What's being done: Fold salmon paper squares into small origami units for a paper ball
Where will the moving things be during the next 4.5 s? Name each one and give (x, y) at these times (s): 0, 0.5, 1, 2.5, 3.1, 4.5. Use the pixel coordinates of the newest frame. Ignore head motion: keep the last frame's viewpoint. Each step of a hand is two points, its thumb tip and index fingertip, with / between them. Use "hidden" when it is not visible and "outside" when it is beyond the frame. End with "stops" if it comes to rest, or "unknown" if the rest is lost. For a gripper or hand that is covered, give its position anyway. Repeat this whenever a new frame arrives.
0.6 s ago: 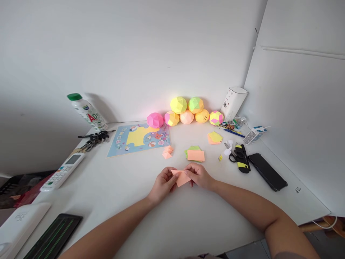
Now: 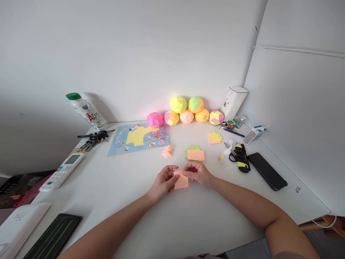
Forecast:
left hand: (180, 174)/(178, 169) (178, 175)/(175, 173) (178, 178)/(179, 167) (179, 177)/(180, 181) (179, 178)/(180, 181) (180, 176)/(180, 178)

